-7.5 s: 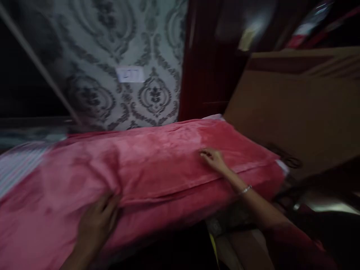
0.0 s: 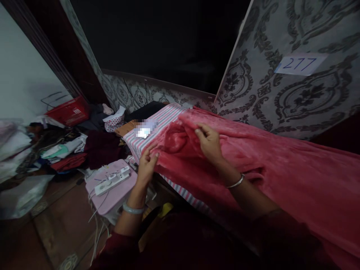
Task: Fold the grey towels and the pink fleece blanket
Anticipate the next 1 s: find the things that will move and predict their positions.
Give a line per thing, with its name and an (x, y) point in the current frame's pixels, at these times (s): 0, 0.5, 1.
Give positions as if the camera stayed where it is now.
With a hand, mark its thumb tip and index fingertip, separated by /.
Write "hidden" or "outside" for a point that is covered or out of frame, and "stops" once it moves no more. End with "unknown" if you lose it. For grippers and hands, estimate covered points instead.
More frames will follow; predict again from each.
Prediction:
left hand: (162, 154)/(159, 145) (167, 159)/(166, 139) (169, 143)/(170, 138)
right hand: (198, 129)/(193, 124) (180, 159)/(170, 154) (181, 161)/(180, 146)

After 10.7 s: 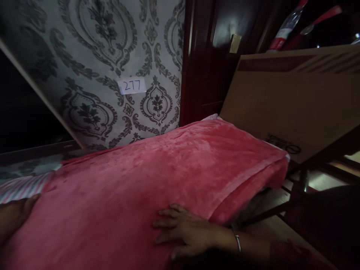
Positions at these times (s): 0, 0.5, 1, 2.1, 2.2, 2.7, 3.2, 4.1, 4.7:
pink fleece blanket: (143, 191) (141, 186) (154, 175) (177, 156) (178, 157) (181, 158) (179, 157) (185, 157) (183, 158)
right hand: (170, 263)/(153, 244) (169, 249)/(155, 234) (175, 225)/(167, 223) (227, 122)/(229, 124) (227, 122)/(228, 124) (230, 112)/(229, 112) (224, 122)/(224, 121) (259, 138)/(256, 136) (262, 140)/(260, 139)

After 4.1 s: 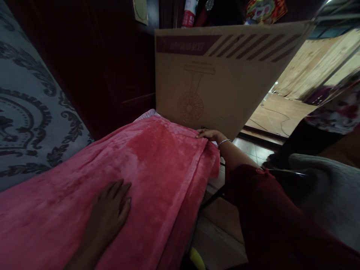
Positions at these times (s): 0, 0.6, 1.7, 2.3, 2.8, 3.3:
pink fleece blanket: (93, 214) (94, 214) (86, 221) (80, 225) (85, 221) (86, 218)
left hand: (127, 198)/(129, 186) (127, 198)/(129, 186) (131, 201)/(132, 182) (67, 190)/(69, 186) (48, 203)/(48, 214) (41, 203)/(40, 210)
right hand: (194, 138)/(192, 136) (198, 139)/(197, 138) (174, 141)/(173, 133) (167, 125)/(166, 121) (163, 122)/(165, 122) (160, 124)/(162, 123)

